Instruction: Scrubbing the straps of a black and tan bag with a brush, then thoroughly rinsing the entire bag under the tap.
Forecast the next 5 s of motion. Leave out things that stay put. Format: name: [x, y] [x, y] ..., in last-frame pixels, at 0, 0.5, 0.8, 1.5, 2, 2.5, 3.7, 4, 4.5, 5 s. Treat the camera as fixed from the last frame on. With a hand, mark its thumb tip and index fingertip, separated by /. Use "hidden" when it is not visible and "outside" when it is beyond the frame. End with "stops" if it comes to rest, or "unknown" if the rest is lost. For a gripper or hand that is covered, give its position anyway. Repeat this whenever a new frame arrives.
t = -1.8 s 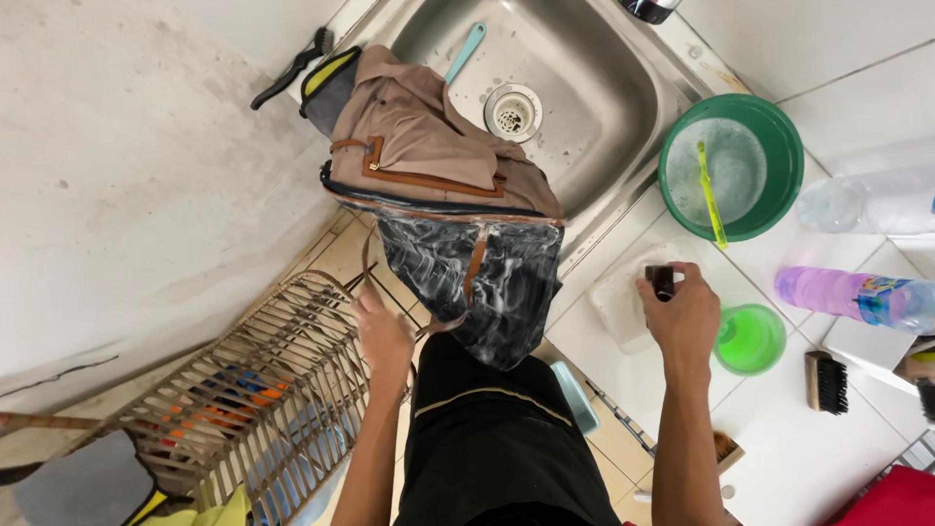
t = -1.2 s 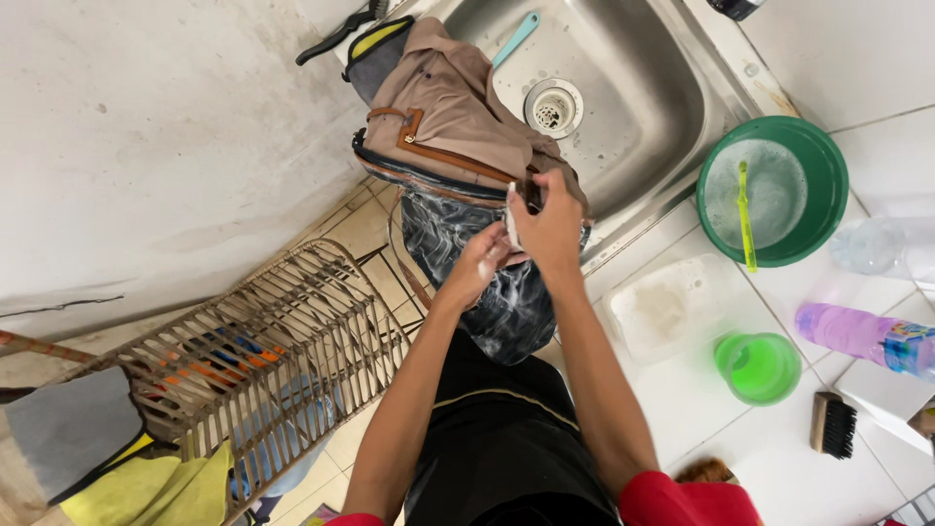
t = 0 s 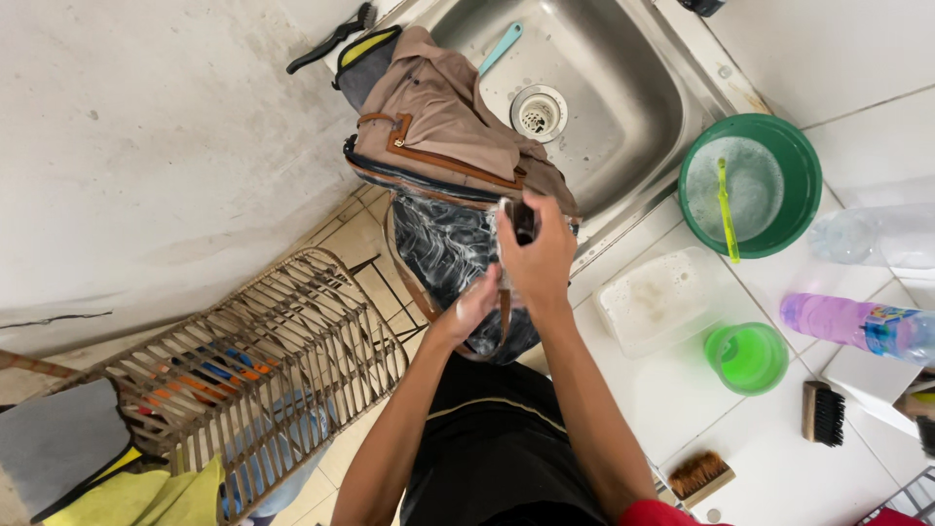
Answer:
black and tan bag: [456, 197] [461, 200] [467, 202] [462, 197] [465, 226] [479, 242] [456, 183] [446, 198] [434, 202] [421, 195]
dark scrub brush with white bristles: [517, 222] [537, 246] [531, 262] [508, 336] [594, 300] [467, 214] [689, 304] [679, 307] [425, 310] [417, 302]
left hand: [500, 268]/[535, 264] [474, 270]/[517, 241] [499, 273]/[543, 247] [402, 233]/[485, 189] [479, 382]/[500, 309] [334, 170]/[488, 135] [297, 205]/[261, 238] [304, 275]/[324, 276] [431, 351]/[432, 342] [417, 371]/[429, 372]
right hand: [496, 225]/[520, 211] [515, 245]/[539, 224] [506, 265]/[524, 243] [478, 346]/[506, 323] [615, 296]/[640, 274] [439, 210]/[483, 195] [673, 306]/[700, 288] [667, 319]/[695, 289] [424, 333]/[412, 296] [442, 283]/[431, 269]

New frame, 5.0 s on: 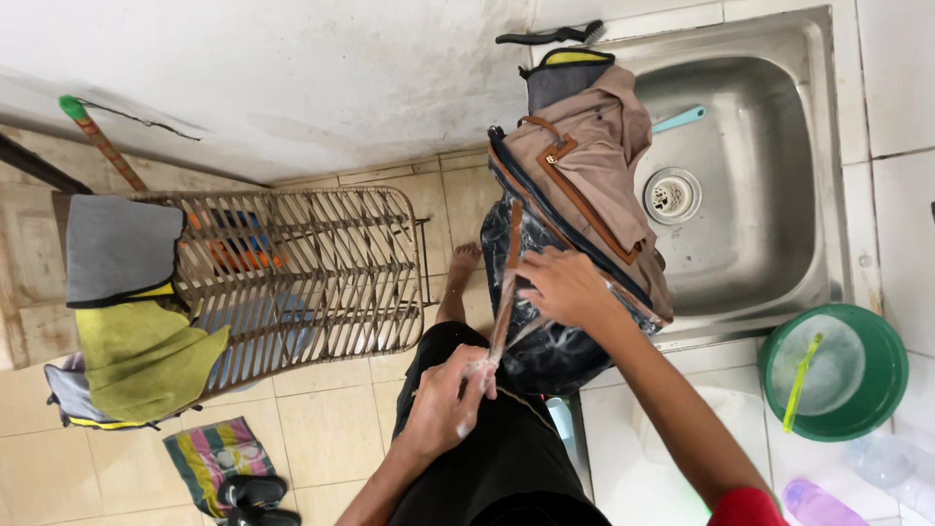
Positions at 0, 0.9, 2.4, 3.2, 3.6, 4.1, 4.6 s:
black and tan bag: [576, 226] [575, 209] [586, 234] [596, 219] [588, 214] [558, 209] [604, 227]
dark scrub brush with white bristles: [516, 315] [512, 296] [706, 430] hidden hidden [619, 179] [499, 231]
left hand: [487, 376]/[491, 379] [494, 359]/[489, 365] [485, 251]/[472, 259] [482, 162]/[478, 210] [499, 155]/[488, 198] [475, 170]/[471, 208] [499, 227]/[477, 265]
right hand: [522, 299]/[517, 280] [510, 315]/[503, 286] [688, 431]/[727, 427] [506, 209]/[508, 225] [503, 210]/[503, 219] [602, 181]/[628, 169] [504, 224]/[487, 222]

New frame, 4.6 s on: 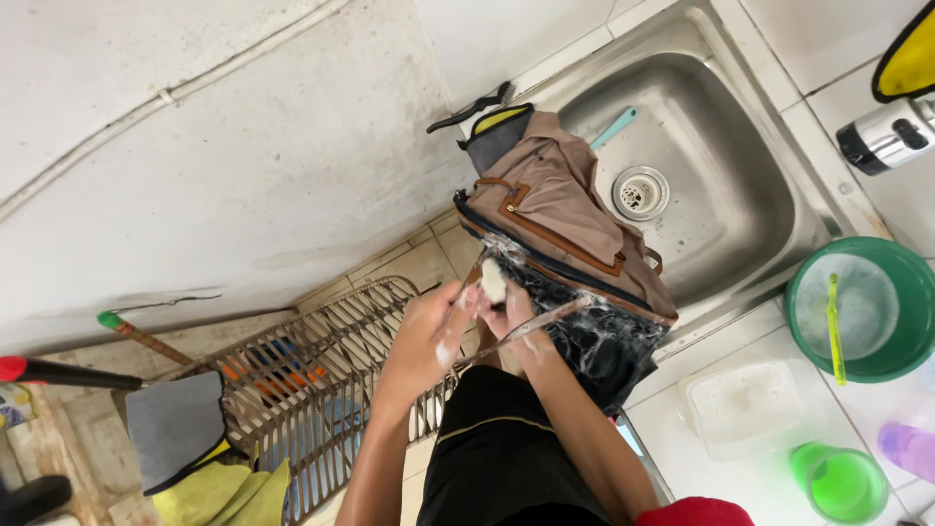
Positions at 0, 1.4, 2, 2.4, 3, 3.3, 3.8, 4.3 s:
black and tan bag: [567, 266] [571, 261] [578, 263] [573, 270] [582, 271] [576, 270] [591, 262] [585, 267]
dark scrub brush with white bristles: [494, 285] [462, 313] [508, 301] [501, 374] [584, 355] [605, 318] [625, 285] [601, 319]
left hand: [476, 301]/[472, 338] [425, 297]/[462, 284] [473, 268]/[495, 270] [433, 267]/[450, 283] [451, 320]/[468, 334] [412, 319]/[420, 329] [547, 253]/[569, 300] [460, 214]/[476, 255]
right hand: [496, 277]/[480, 281] [463, 340]/[457, 306] [519, 310]/[513, 289] [520, 374]/[504, 351] [605, 352]/[582, 362] [617, 328]/[608, 318] [610, 304]/[617, 300] [593, 337]/[577, 318]

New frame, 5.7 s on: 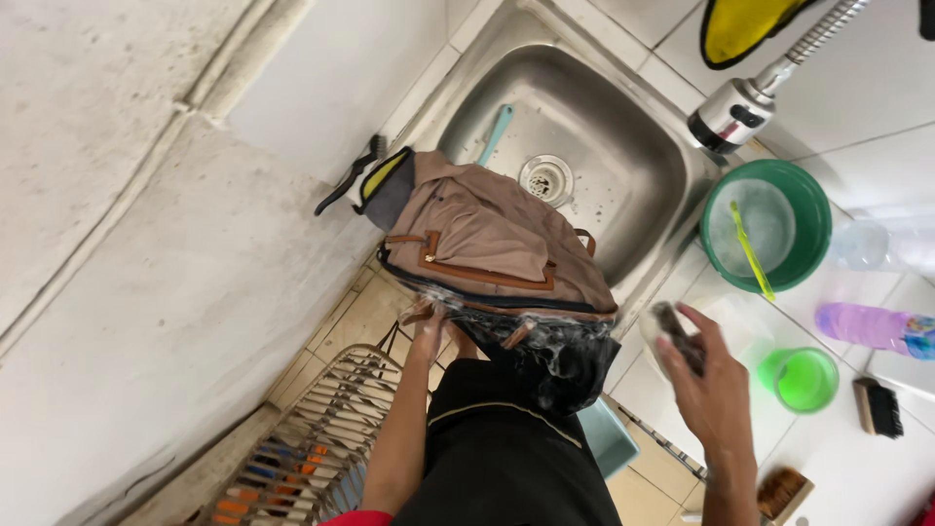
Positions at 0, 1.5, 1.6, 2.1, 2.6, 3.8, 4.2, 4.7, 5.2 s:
black and tan bag: [501, 281] [529, 289] [540, 248] [532, 189] [552, 197] [534, 217] [524, 211] [521, 229] [527, 207]
dark scrub brush with white bristles: [675, 339] [714, 420] stops
left hand: [444, 305]/[439, 294] [482, 282]/[485, 219] [491, 206]/[496, 153] [488, 178]/[479, 131] [514, 110]/[484, 149] [456, 303]/[476, 252] [516, 284]/[501, 285] [478, 182]/[457, 154] [496, 115]/[499, 67]
right hand: [663, 352]/[673, 322] [640, 291]/[679, 290] [669, 268]/[721, 257] [608, 231]/[630, 239] [667, 220]/[682, 231] [510, 284]/[524, 266] [501, 295]/[517, 253] [586, 277]/[598, 266] [604, 219]/[606, 216]

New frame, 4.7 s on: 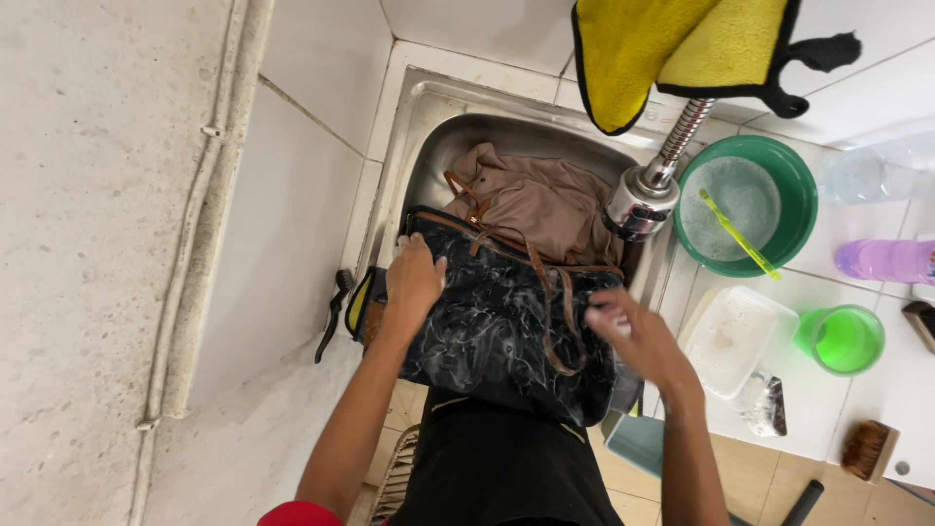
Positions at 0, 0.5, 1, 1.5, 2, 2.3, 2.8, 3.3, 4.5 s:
black and tan bag: [508, 289] [501, 284] [503, 309] [497, 298] [500, 291] [499, 294] [505, 294] [504, 302] [257, 434]
yellow-green toothbrush: [739, 234] [739, 234] [739, 234] [739, 234] [736, 220] [815, 220] [745, 237] [797, 93] [594, 283]
left hand: [450, 264]/[420, 242] [434, 227]/[419, 179] [426, 305]/[402, 250] [427, 316]/[389, 298] [432, 311]/[376, 298] [427, 314]/[381, 294] [422, 317]/[397, 298] [422, 310]/[407, 306] [235, 412]/[246, 368]
right hand: [583, 331]/[593, 307] [582, 257]/[583, 251] [628, 334]/[627, 328] [776, 394]/[777, 392] [739, 238]/[762, 236] [778, 264]/[774, 268] [731, 287]/[697, 302] [723, 141]/[725, 130] [610, 297]/[595, 301]

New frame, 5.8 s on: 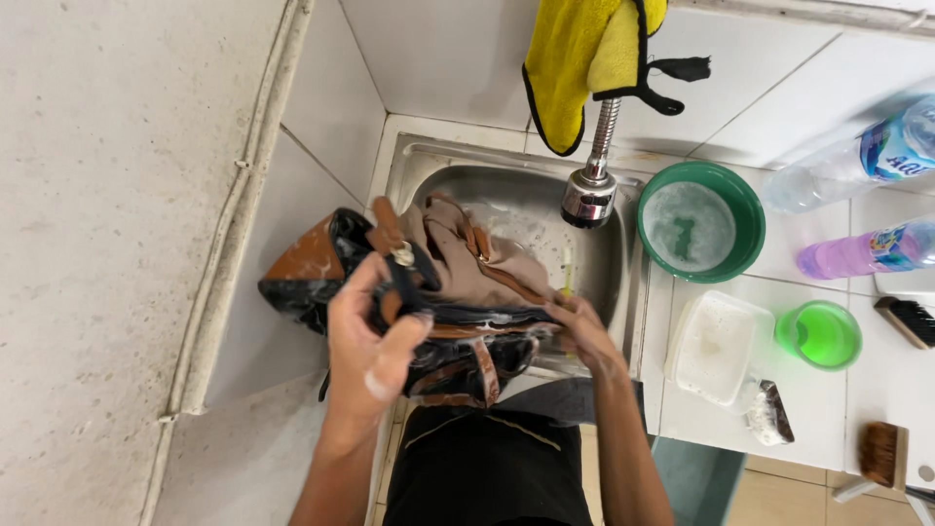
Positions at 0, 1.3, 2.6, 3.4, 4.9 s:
black and tan bag: [424, 304] [508, 309] [499, 304] [500, 307] [507, 308]
yellow-green toothbrush: [567, 281] [725, 381] [459, 331] [450, 337] [725, 391]
left hand: [430, 330]/[427, 305] [441, 336]/[414, 308] [443, 352]/[432, 330] [438, 352]/[429, 332] [484, 344]/[484, 322]
right hand: [544, 316]/[552, 319] [740, 422]/[735, 406] [463, 336]/[481, 335] [457, 341]/[479, 341] [748, 415]/[745, 411]

